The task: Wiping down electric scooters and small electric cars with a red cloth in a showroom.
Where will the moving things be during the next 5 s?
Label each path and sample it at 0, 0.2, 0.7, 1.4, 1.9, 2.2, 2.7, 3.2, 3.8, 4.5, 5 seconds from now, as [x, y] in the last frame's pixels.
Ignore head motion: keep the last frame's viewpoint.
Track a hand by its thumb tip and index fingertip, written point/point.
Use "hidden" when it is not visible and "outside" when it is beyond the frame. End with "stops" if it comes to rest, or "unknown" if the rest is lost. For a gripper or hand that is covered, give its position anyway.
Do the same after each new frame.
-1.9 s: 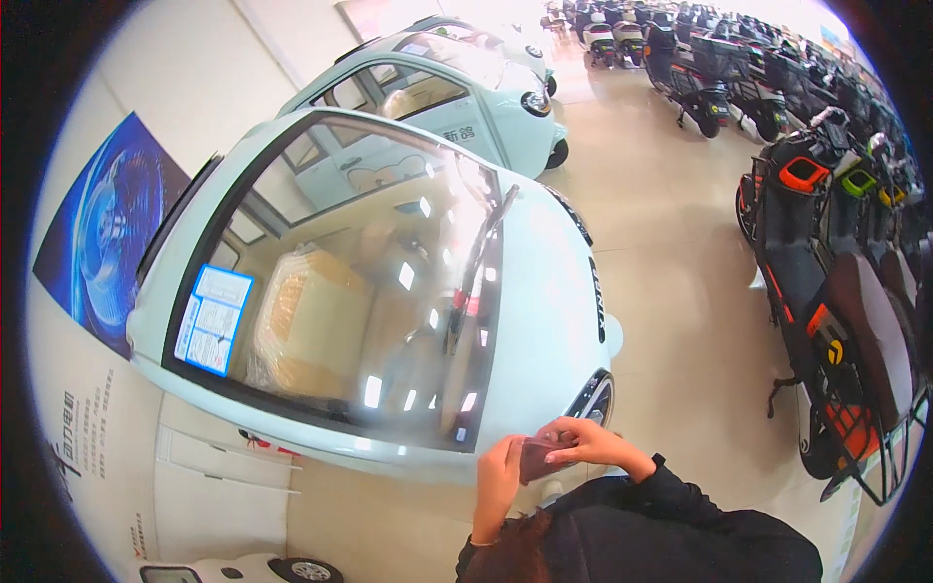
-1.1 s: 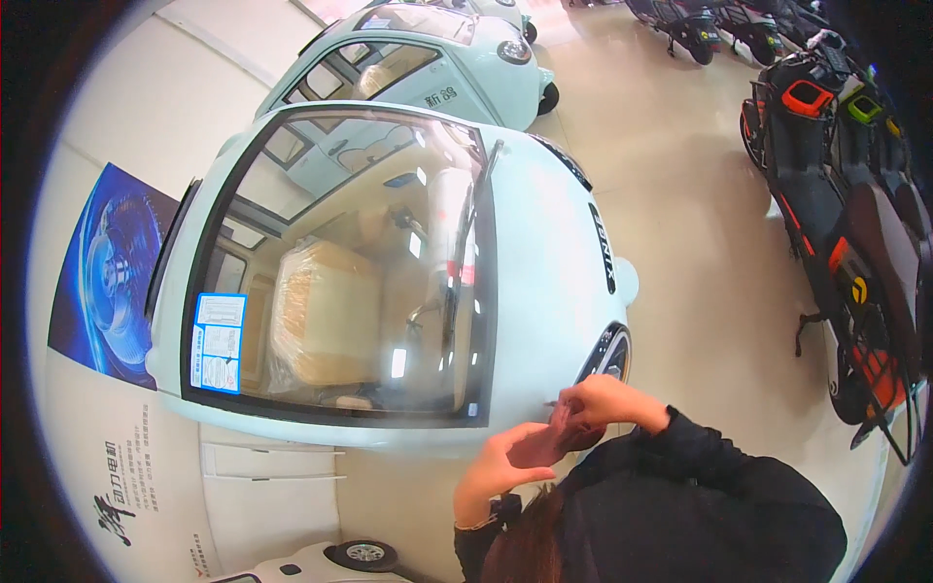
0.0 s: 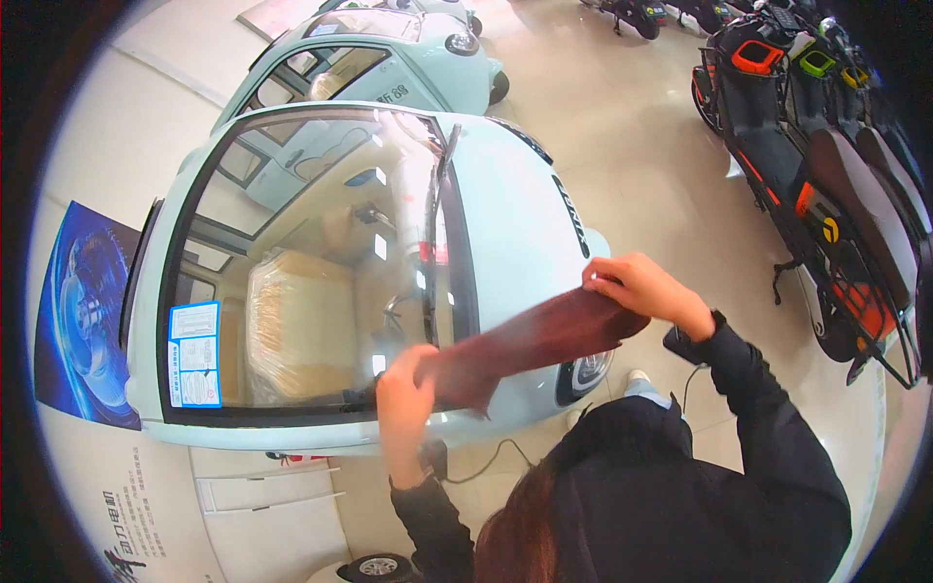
dark red cleaning cloth: [528, 340] [514, 290] [520, 297] [535, 335] [534, 330] [537, 326] [543, 324] [550, 313] [544, 245] [497, 168] [479, 148]
left hand: [428, 365]/[429, 355] [387, 308]/[394, 287] [437, 377]/[449, 361] [467, 379]/[466, 363] [531, 339]/[515, 316] [533, 333]/[515, 311] [536, 324]/[516, 305] [541, 308]/[522, 287] [536, 239]/[514, 224] [501, 160]/[478, 154] [490, 153]/[470, 157]
right hand: [596, 283]/[593, 281] [589, 222]/[584, 217] [614, 304]/[608, 299] [594, 290]/[591, 289] [552, 323]/[562, 294] [554, 320]/[563, 291] [562, 330]/[561, 298] [582, 338]/[572, 302] [592, 268]/[572, 253] [526, 174]/[519, 157] [473, 131]/[462, 123]

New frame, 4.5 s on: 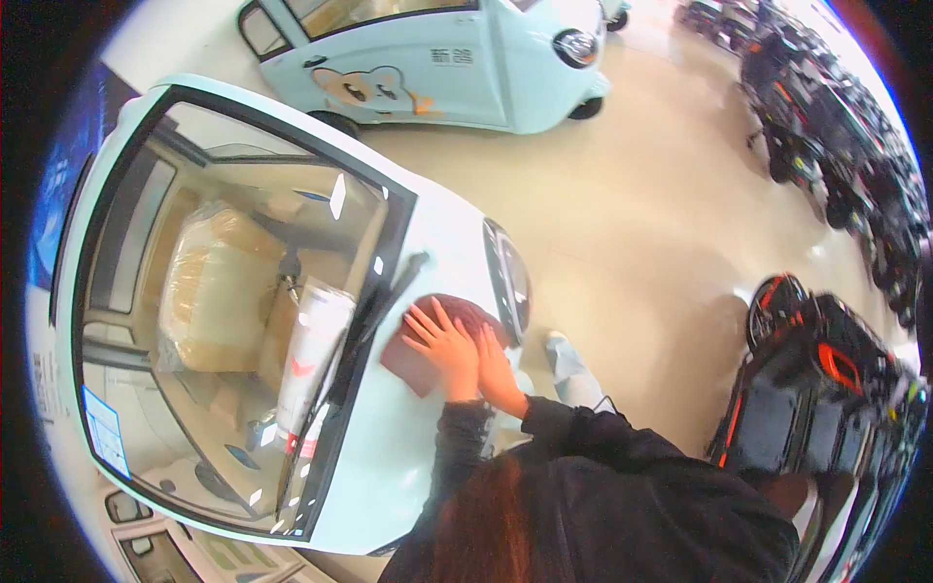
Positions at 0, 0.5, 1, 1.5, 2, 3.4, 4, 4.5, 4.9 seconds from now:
dark red cleaning cloth: [442, 332] [443, 280] [437, 278] [476, 340] [414, 461] [480, 381] [520, 345] [582, 287] [657, 293]
left hand: [456, 319]/[432, 298] [455, 293]/[425, 286] [458, 284]/[430, 279] [493, 352]/[468, 342] [445, 471]/[419, 484] [519, 408]/[492, 424] [526, 331]/[507, 355] [575, 300]/[561, 288] [645, 288]/[631, 269]
right hand: [470, 360]/[481, 328] [454, 244]/[452, 216] [432, 234]/[418, 208] [495, 308]/[473, 285] [418, 446]/[373, 447] [498, 375]/[458, 370] [560, 333]/[549, 323] [603, 301]/[597, 297] [679, 287]/[668, 279]

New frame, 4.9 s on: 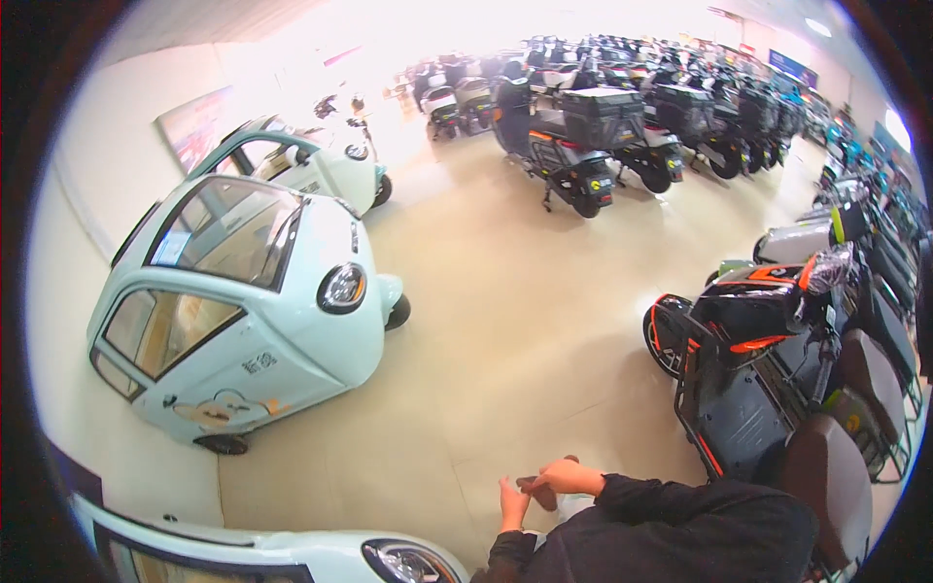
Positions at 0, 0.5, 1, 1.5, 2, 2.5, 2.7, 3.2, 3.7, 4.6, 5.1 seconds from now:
dark red cleaning cloth: [538, 491] [577, 379] [567, 269] [592, 222] [617, 223] [605, 353] [602, 423] [674, 503] [786, 574] hidden hidden
left hand: [530, 485]/[509, 477] [570, 394]/[569, 386] [567, 264]/[573, 261] [593, 211]/[596, 208] [606, 213]/[612, 207] [613, 325]/[648, 337] [598, 389]/[621, 416] [700, 495]/[706, 500] outside unknown
right hand: [548, 487]/[533, 489] [593, 371]/[591, 348] [585, 264]/[570, 277] [601, 219]/[588, 232] [627, 232]/[625, 239] [609, 386]/[610, 385] [598, 454]/[602, 454] [658, 540]/[657, 539] [535, 580]/[533, 582] unknown

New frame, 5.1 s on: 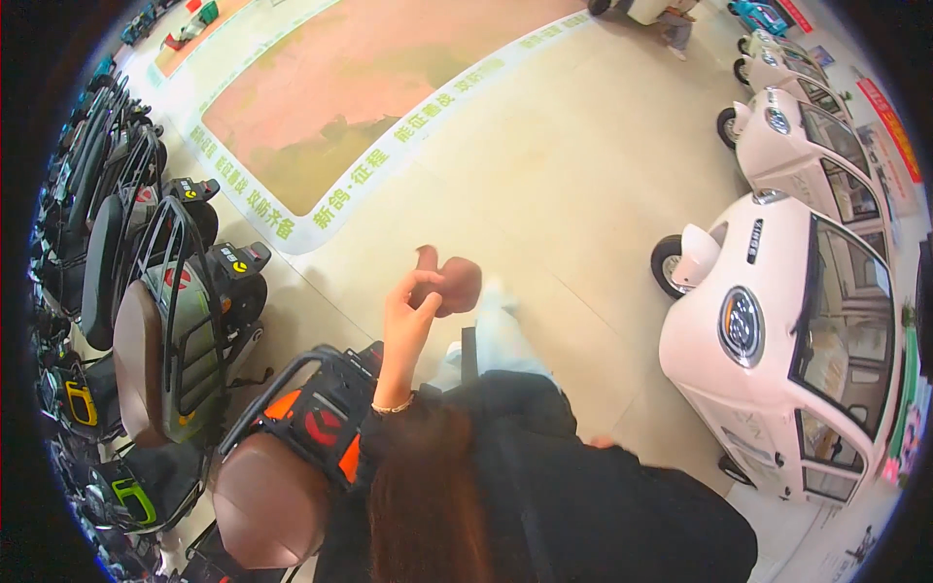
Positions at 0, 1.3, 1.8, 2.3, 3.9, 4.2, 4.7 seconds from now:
dark red cleaning cloth: [450, 284] outside outside outside outside outside outside
left hand: [434, 297]/[440, 283] outside outside outside outside outside outside
right hand: [583, 390]/[576, 385] [516, 138]/[523, 139] outside outside outside outside outside

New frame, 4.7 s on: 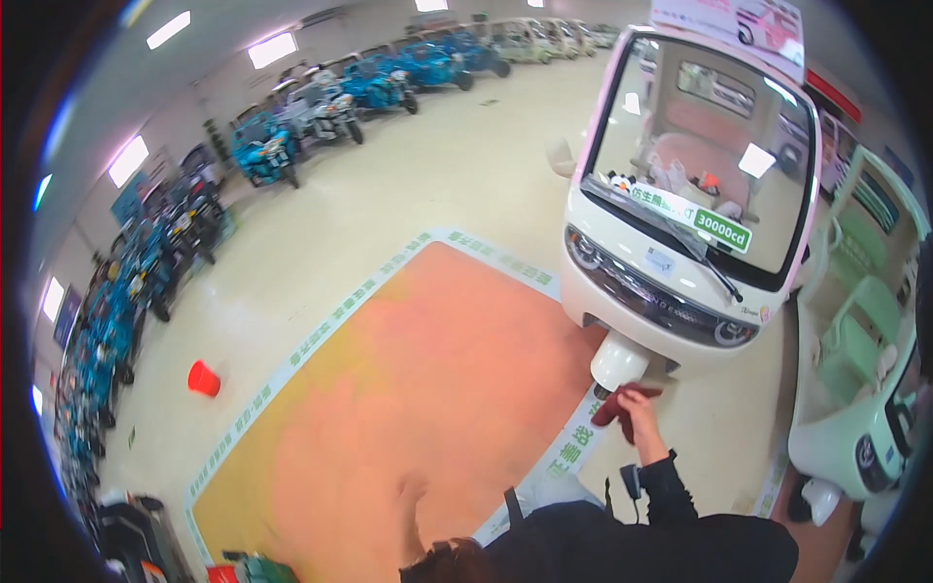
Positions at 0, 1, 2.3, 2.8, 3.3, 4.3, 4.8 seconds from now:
dark red cleaning cloth: [618, 408] [476, 205] [440, 111] [483, 83] [477, 76] [506, 62] [520, 55]
left hand: [411, 476]/[416, 470] [362, 248]/[364, 252] [439, 110]/[439, 111] [480, 83]/[480, 83] [478, 74]/[476, 76] [505, 59]/[503, 61] [520, 53]/[519, 55]
right hand: [620, 396]/[619, 390] [496, 197]/[493, 197] [513, 158]/[514, 160] [522, 160]/[524, 162] [516, 88]/[516, 89] [546, 74]/[547, 76] [554, 89]/[555, 90]

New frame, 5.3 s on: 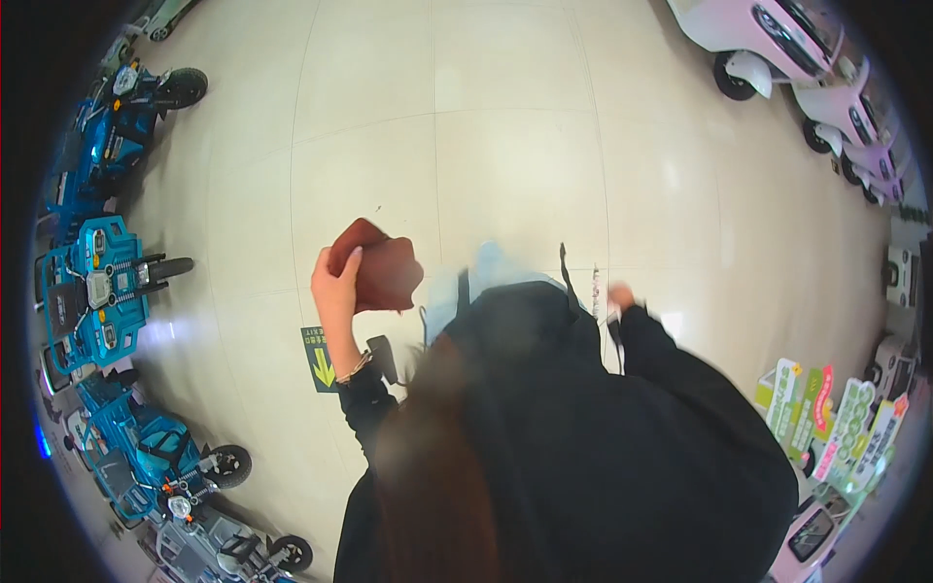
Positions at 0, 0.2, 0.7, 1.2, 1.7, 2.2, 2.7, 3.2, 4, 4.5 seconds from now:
dark red cleaning cloth: [379, 270] [293, 261] [291, 9] outside outside outside hidden hidden hidden hidden
left hand: [339, 273]/[332, 274] [271, 244]/[271, 252] [291, 11]/[287, 10] outside outside outside unknown
right hand: [590, 301]/[594, 301] [494, 102]/[491, 100] [505, 135]/[515, 135] [500, 13]/[503, 15] outside outside outside outside unknown

